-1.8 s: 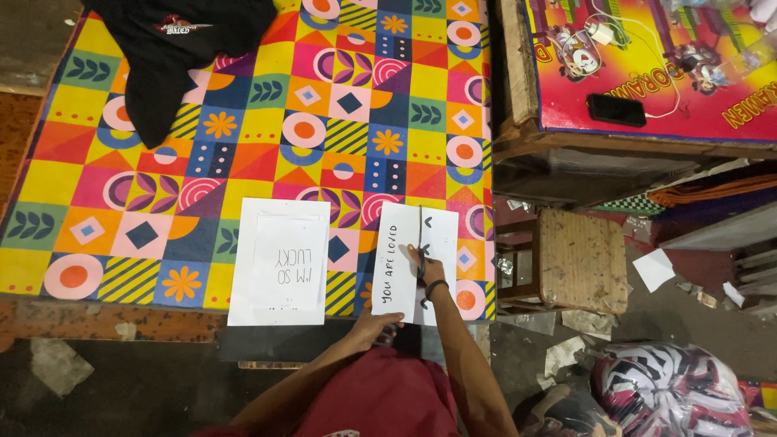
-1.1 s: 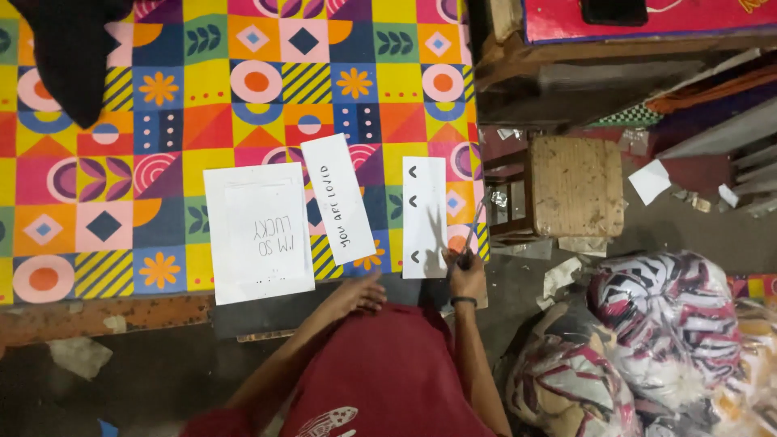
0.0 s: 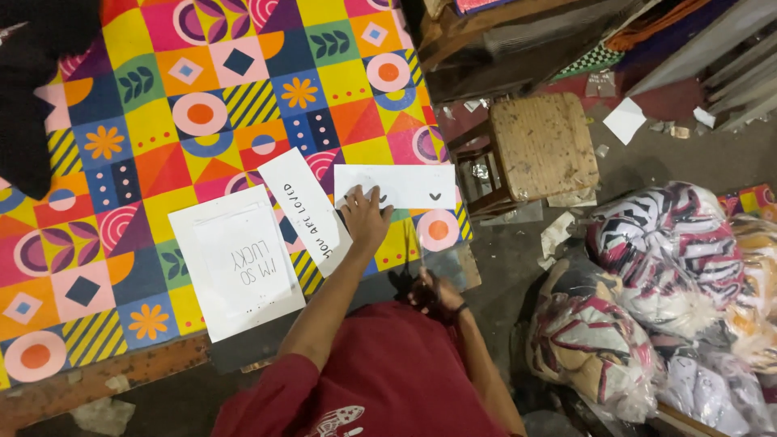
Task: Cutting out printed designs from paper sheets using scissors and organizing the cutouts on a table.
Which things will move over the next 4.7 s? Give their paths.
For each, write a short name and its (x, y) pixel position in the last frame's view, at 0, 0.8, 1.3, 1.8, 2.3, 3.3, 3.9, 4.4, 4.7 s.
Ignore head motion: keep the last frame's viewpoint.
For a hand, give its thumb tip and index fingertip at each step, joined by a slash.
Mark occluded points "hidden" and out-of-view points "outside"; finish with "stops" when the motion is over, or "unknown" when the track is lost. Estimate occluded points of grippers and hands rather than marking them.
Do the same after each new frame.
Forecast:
scissors: (416, 265) (406, 234) (407, 230) stops
paper with two small hearts: (376, 187) (371, 191) (373, 188) (370, 193) (370, 192) (368, 198) (369, 203) stops
left hand: (391, 206)/(377, 187) (389, 208)/(386, 227) (400, 206)/(397, 210) (401, 209)/(397, 213) (402, 209)/(397, 213) (401, 213)/(394, 219) (400, 221)/(395, 228) stops
right hand: (418, 265)/(411, 289) (399, 235)/(406, 248) (399, 236)/(402, 252) (399, 235)/(403, 250) (393, 235)/(399, 253) (394, 232)/(400, 251) (396, 227)/(401, 246) (396, 226)/(403, 245) (387, 230)/(397, 251)

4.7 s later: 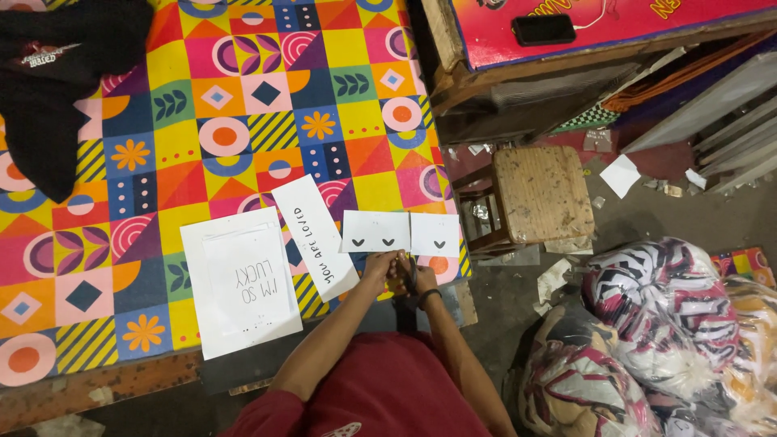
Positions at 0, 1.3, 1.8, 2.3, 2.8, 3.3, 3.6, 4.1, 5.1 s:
scissors: (409, 256) (449, 246) (469, 253) (448, 274) (464, 247) (375, 266) (400, 247) (386, 256) (386, 256)
paper with two small hearts: (375, 232) (384, 239) (398, 253) (416, 252) (413, 264) (329, 305) (272, 319) (321, 305) (326, 246)
paper with one small heart: (435, 234) (442, 249) (452, 254) hidden hidden hidden hidden hidden hidden
left hand: (401, 251)/(398, 257) (406, 268)/(404, 269) (423, 271)/(419, 274) (429, 280)/(432, 286) (389, 283)/(383, 280) (305, 317)/(298, 313) (250, 334)/(241, 330) (294, 299)/(297, 284) (198, 338)/(164, 336)
right hand: (391, 257)/(398, 279) (448, 258)/(458, 251) (460, 268)/(475, 265) (439, 254)/(447, 259) (424, 274)/(435, 272) (362, 289)/(374, 285) (396, 269)/(408, 259) (346, 292)/(358, 279) (330, 252)/(341, 239)

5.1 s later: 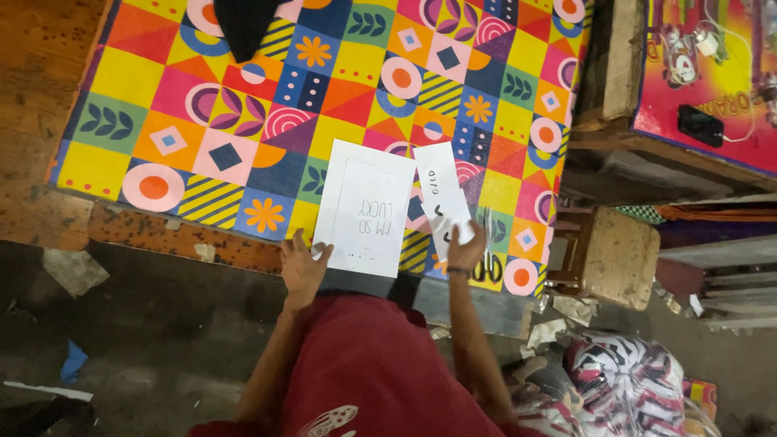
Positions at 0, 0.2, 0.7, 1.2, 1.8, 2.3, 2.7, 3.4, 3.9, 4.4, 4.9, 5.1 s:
"I'm so lucky" paper: (369, 212) (369, 212) (369, 212) (364, 213) (368, 218) (368, 215) (362, 219) (347, 224) (346, 215) (300, 214) (303, 208) (284, 209)
"discipline" sheet: hidden hidden hidden hidden hidden hidden hidden hidden hidden (297, 238) (329, 213) (329, 213)
left hand: (330, 247)/(301, 231) (338, 250)/(307, 228) (340, 252)/(314, 230) (337, 250)/(314, 246) (352, 242)/(327, 231) (352, 248)/(332, 232) (327, 235)/(313, 214) (392, 156)/(399, 150) (309, 229)/(283, 214) (297, 235)/(282, 226) (294, 221)/(288, 207) (275, 226)/(264, 215)
right hand: (455, 226)/(472, 220) (406, 252)/(421, 241) (420, 247)/(450, 234) (420, 247)/(456, 237) (423, 246)/(456, 236) (400, 234)/(439, 211) (418, 215)/(443, 202) (408, 228)/(422, 207) (374, 227)/(385, 217) (370, 224)/(377, 220) (377, 233)/(386, 219) (353, 232)/(375, 212)

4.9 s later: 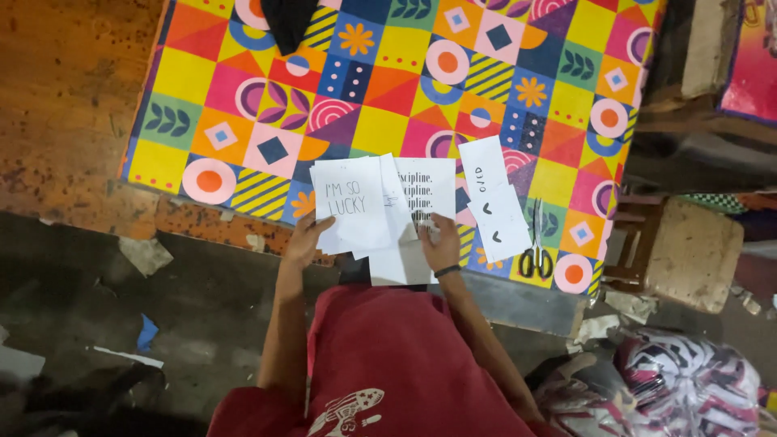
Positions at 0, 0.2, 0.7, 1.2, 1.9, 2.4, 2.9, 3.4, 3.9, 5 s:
"I'm so lucky" paper: (348, 203) (330, 204) (282, 213) (287, 212) (326, 197) (357, 205) (385, 204) (345, 203) (344, 202) (352, 204)
"G D" paper card: (391, 204) (392, 211) (356, 216) (353, 212) (438, 92) (409, 80) stops
paper card with black flowers: hidden hidden hidden hidden hidden hidden hidden (427, 212) (426, 212) (438, 134)
left hand: (340, 217)/(334, 202) (321, 222)/(310, 210) (283, 234)/(271, 228) (290, 232)/(281, 227) (324, 210)/(309, 209) (351, 224)/(346, 219) (339, 211)/(337, 214) (335, 211)/(323, 213) (336, 209)/(324, 211) (345, 206)/(322, 206)
right hand: (422, 228)/(431, 214) (398, 228)/(420, 207) (413, 218)/(420, 219) (420, 220)/(427, 220) (446, 125)/(443, 139) (393, 192)/(389, 199) (419, 208)/(428, 215) (446, 221)/(455, 223) (445, 218)/(453, 222) (462, 136)/(466, 139)

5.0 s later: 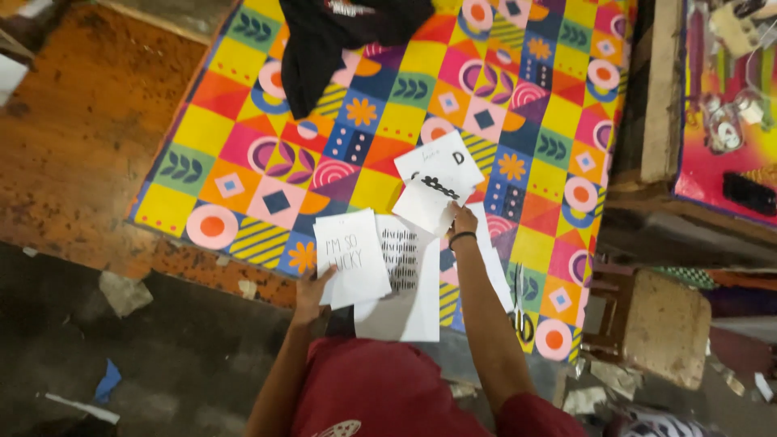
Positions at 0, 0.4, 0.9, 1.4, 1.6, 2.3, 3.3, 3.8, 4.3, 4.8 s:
"I'm so lucky" paper: (350, 257) (351, 259) (353, 259) (352, 257) (351, 257) (350, 252) (353, 258) (379, 276) (389, 275) (386, 269)
paper card with black flowers: (432, 198) (438, 172) (441, 171) (440, 173) (447, 176) (533, 185) stops
left hand: (344, 258)/(321, 256) (345, 263)/(327, 265) (344, 260)/(328, 265) (345, 260)/(327, 263) (344, 255)/(323, 258) (341, 265)/(329, 261) (342, 267)/(333, 265) (372, 277)/(369, 273) (385, 270)/(365, 268) (388, 270)/(364, 269)
right hand: (453, 200)/(457, 204) (449, 181)/(457, 190) (448, 188)/(450, 188) (444, 192)/(451, 197) (452, 194)/(463, 195) (512, 199)/(534, 195) (402, 269)/(405, 262) (414, 270)/(414, 272) (417, 284)/(420, 287) (413, 282)/(421, 293)

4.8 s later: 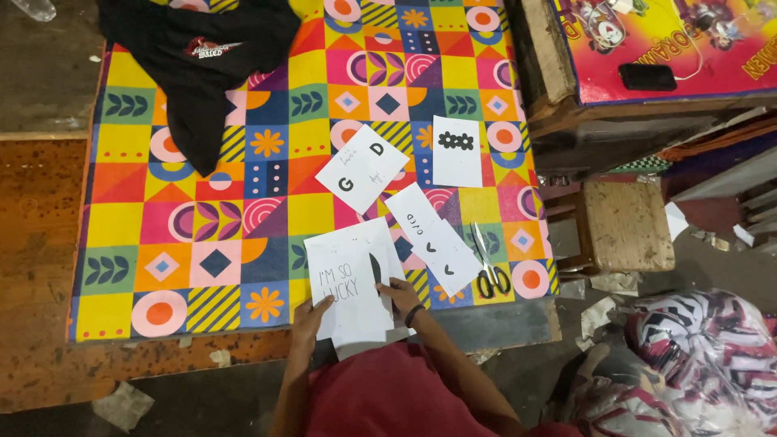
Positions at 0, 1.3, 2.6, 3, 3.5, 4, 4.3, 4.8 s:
"I'm so lucky" paper: (341, 284) (338, 281) (335, 277) (354, 279) (352, 283) (369, 276) (421, 214) (460, 155)
paper card with large black heart: (375, 272) (408, 247) (364, 170) stops
left hand: (341, 286)/(322, 292) (328, 290)/(323, 294) (328, 289)/(327, 294) (338, 292)/(339, 290) (337, 297)/(339, 296) (338, 303)/(337, 299) (334, 303)/(308, 295) (330, 301)/(307, 294)
right hand: (373, 285)/(385, 292) (424, 255)/(427, 254) (401, 232)/(398, 231) (379, 276)/(388, 283) (375, 281)/(382, 285) (385, 274)/(389, 274) (441, 217)/(450, 214) (480, 152)/(496, 143)

